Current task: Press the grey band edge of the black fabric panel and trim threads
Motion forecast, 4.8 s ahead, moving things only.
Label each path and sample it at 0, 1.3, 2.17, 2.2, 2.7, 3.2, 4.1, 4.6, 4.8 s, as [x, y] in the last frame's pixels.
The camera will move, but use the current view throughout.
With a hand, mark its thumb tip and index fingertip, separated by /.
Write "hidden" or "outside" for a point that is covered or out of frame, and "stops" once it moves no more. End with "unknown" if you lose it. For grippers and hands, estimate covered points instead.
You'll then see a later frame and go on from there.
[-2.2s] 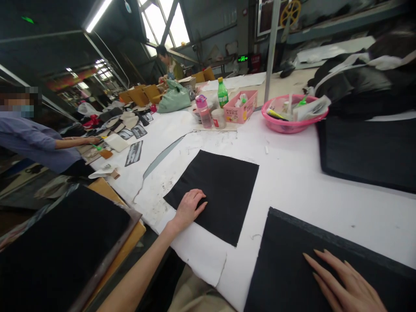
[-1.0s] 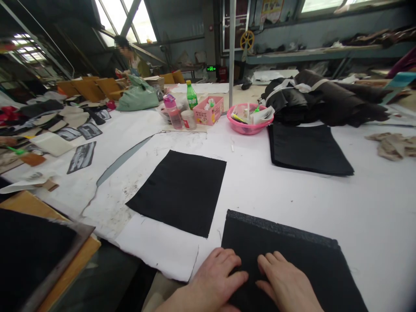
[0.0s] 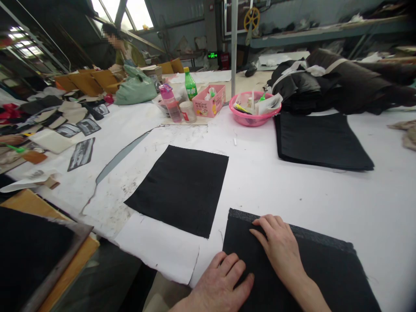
black fabric panel with grey band: [292, 269] [297, 276] [302, 278] [301, 279] [301, 280] [305, 283] [296, 263] [297, 258] [297, 257]
left hand: [246, 287]/[255, 276] [242, 229]/[242, 213] [247, 229]/[243, 226] [246, 229]/[241, 225] [240, 225]/[233, 224] [240, 226]/[234, 224] [236, 222]/[236, 215] [232, 219]/[236, 221] [233, 220]/[237, 221]
right hand: [253, 229]/[256, 227] [258, 228]/[258, 232] [258, 228]/[259, 227] [258, 228]/[258, 227] [285, 238]/[295, 242] [319, 243]/[318, 238] [254, 225]/[248, 220] [257, 225]/[246, 220] [257, 224]/[245, 219]

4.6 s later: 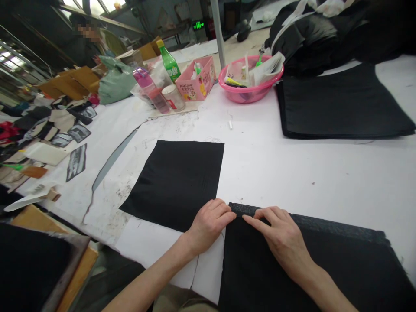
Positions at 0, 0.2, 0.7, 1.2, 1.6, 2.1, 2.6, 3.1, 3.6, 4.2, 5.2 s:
black fabric panel with grey band: [312, 271] [312, 271] [312, 270] [312, 269] [313, 271] [315, 276] [316, 280] [314, 279] [314, 279] [313, 279] [311, 279]
left hand: [231, 217]/[235, 218] [231, 218]/[236, 218] [232, 219]/[236, 217] [232, 218]/[237, 217] [227, 219]/[232, 214] [231, 227]/[239, 215] [236, 228]/[244, 216] [236, 229]/[247, 217] [242, 232]/[254, 219] [248, 231]/[261, 221] [262, 233]/[278, 223]
right hand: [259, 222]/[246, 217] [260, 221]/[245, 216] [259, 223]/[245, 216] [258, 221]/[244, 215] [257, 222]/[243, 215] [257, 222]/[244, 215] [258, 223]/[248, 217] [268, 226]/[255, 219] [279, 226]/[265, 221] [285, 229]/[270, 222] [310, 235]/[291, 227]

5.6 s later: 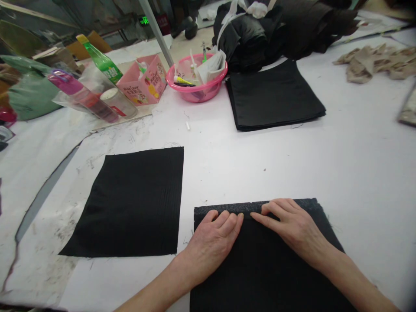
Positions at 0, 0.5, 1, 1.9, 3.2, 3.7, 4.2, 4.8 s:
left hand: [231, 229]/[243, 216] [240, 228]/[254, 215] [250, 228]/[263, 215] [264, 227]/[276, 215] [279, 227]/[292, 214] [289, 227]/[296, 217] [295, 228]/[299, 221] [300, 226]/[307, 221]
right hand: [267, 219]/[253, 215] [278, 219]/[263, 215] [289, 218]/[273, 213] [302, 217]/[284, 213] [321, 218]/[302, 214] [330, 218]/[310, 212] [335, 220]/[314, 212] [340, 219]/[320, 211]

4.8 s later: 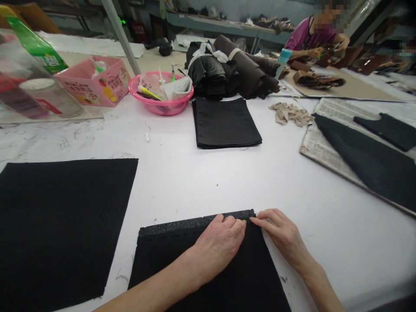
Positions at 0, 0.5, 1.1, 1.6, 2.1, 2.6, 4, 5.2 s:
black fabric panel with grey band: [203, 270] [203, 270] [204, 270] [203, 270] [203, 269] [203, 271] [202, 297] outside
left hand: [237, 235]/[243, 229] [238, 234]/[242, 229] [242, 235]/[245, 229] [244, 233]/[247, 228] [244, 234]/[249, 228] [244, 240]/[253, 225] [137, 270]/[149, 260] [188, 259]/[195, 242]
right hand: [264, 224]/[252, 219] [265, 222]/[258, 214] [265, 223]/[254, 220] [267, 223]/[258, 218] [267, 226]/[257, 220] [271, 228]/[259, 220] [252, 235]/[245, 224] [222, 259]/[217, 253]

